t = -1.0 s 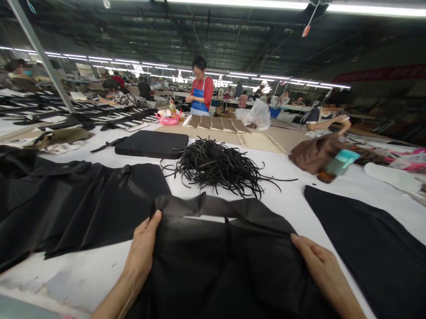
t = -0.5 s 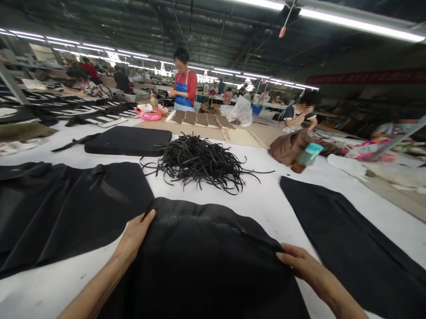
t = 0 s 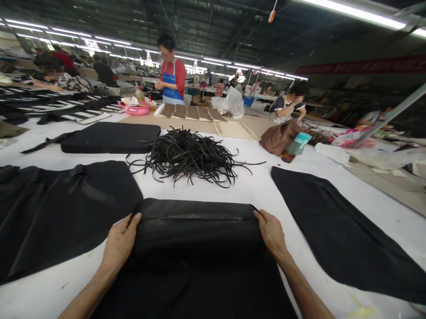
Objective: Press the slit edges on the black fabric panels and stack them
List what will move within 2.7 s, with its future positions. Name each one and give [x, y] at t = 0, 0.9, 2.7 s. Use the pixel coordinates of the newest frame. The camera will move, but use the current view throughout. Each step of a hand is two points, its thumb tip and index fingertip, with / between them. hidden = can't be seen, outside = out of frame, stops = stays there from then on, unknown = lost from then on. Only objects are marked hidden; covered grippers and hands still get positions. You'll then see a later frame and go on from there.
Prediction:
black fabric panel with slit: [196, 266] [201, 273] [186, 275]
right hand: [255, 212]/[256, 221] [257, 206]/[255, 195] unknown

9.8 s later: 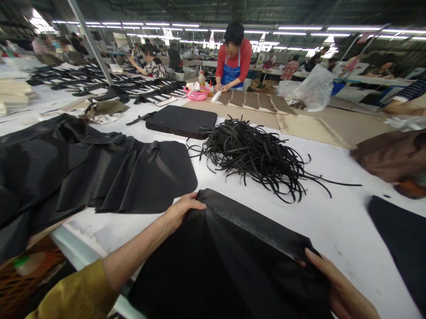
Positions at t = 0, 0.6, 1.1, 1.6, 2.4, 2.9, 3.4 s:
black fabric panel with slit: [230, 270] [234, 268] [229, 261] [239, 254] [271, 289] [266, 286] [262, 286]
left hand: [205, 206]/[208, 199] [199, 216]/[208, 213] [189, 213]/[193, 211] [187, 199]/[186, 206] [191, 246]/[196, 230] unknown
right hand: [304, 249]/[296, 247] [301, 253]/[292, 237] unknown

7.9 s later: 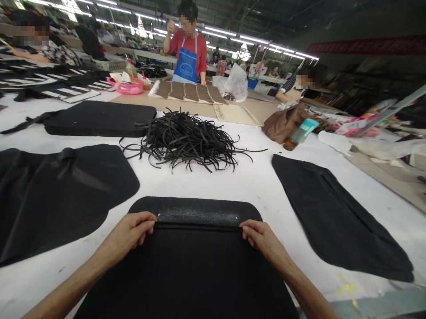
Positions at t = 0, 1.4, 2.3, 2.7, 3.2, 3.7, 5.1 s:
left hand: [160, 221]/[156, 227] [153, 215]/[150, 221] [152, 217]/[150, 223] [151, 218]/[151, 222] [150, 219]/[147, 220] [154, 228]/[162, 230] [157, 233]/[183, 219]
right hand: [242, 227]/[238, 229] [236, 220]/[241, 229] [236, 219]/[241, 229] [236, 220]/[241, 229] [236, 220]/[241, 229] [239, 220]/[240, 227] [240, 221]/[240, 227]

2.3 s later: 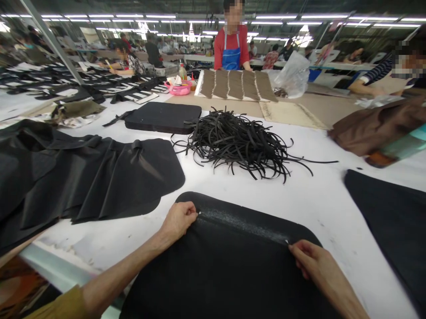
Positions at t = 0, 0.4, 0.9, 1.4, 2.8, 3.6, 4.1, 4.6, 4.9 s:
left hand: [196, 214]/[194, 219] [195, 215]/[194, 218] [193, 215]/[191, 215] [197, 225]/[204, 229] [201, 232]/[224, 224] [200, 233]/[226, 227] unknown
right hand: [288, 245]/[293, 258] [288, 245]/[294, 259] [288, 245]/[294, 259] [292, 247]/[294, 256] [294, 248]/[294, 256] [297, 251]/[286, 245] unknown

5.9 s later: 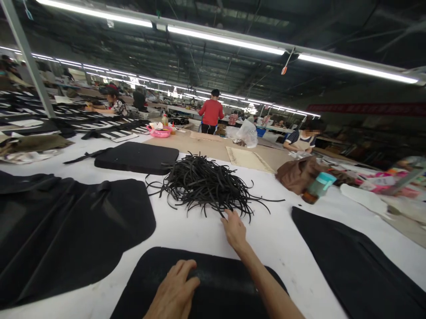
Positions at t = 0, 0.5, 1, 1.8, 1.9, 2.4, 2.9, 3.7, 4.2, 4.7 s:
thin black strip: [222, 211] [208, 234] [213, 261] [216, 275] [216, 274] [216, 276] [214, 275] [216, 274] [212, 275] [211, 274]
left hand: [184, 290]/[200, 285] [198, 262]/[213, 251] [178, 251]/[177, 260] [168, 264]/[165, 268] [167, 264]/[166, 269] [166, 265]/[165, 269] [166, 264]/[163, 268] [165, 269]/[170, 262] [165, 266]/[171, 260] [170, 261]/[167, 267]
right hand: [225, 219]/[224, 216] [213, 256]/[213, 265] [248, 267]/[259, 283] [258, 282]/[264, 294] [256, 282]/[263, 294] [256, 281]/[263, 293] [258, 278]/[264, 291] [257, 277]/[263, 292] [259, 279]/[264, 291] [259, 280]/[263, 291]

